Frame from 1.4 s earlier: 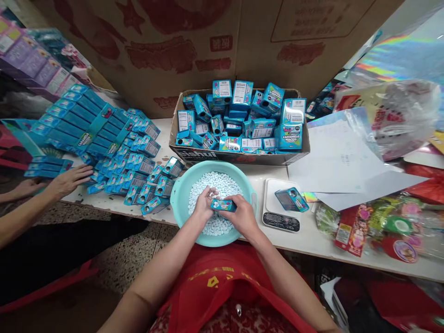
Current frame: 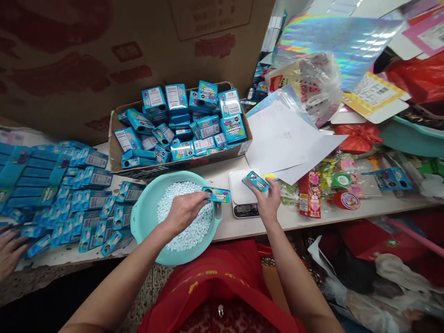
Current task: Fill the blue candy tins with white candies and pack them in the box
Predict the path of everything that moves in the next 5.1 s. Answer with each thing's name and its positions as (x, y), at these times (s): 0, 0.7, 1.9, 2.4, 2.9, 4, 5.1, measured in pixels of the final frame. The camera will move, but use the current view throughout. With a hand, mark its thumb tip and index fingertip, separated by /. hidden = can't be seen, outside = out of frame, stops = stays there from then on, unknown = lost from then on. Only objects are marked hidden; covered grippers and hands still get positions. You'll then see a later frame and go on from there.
blue candy tin: (256, 183) (255, 184) (255, 184) (255, 181) (232, 178) (203, 225) (242, 224)
blue candy tin: (216, 195) (193, 220) (259, 241) (273, 232) (261, 186) (254, 185) (254, 185)
left hand: (209, 201)/(209, 199) (172, 197)/(187, 206) (221, 185)/(217, 192) (252, 182)/(251, 179) (228, 181)/(226, 179) (189, 201)/(193, 212) (228, 188)/(234, 209)
right hand: (254, 187)/(267, 179) (190, 225)/(195, 214) (256, 248)/(264, 238) (272, 238)/(280, 232) (257, 188)/(265, 184) (196, 234)/(199, 221) (240, 231)/(242, 220)

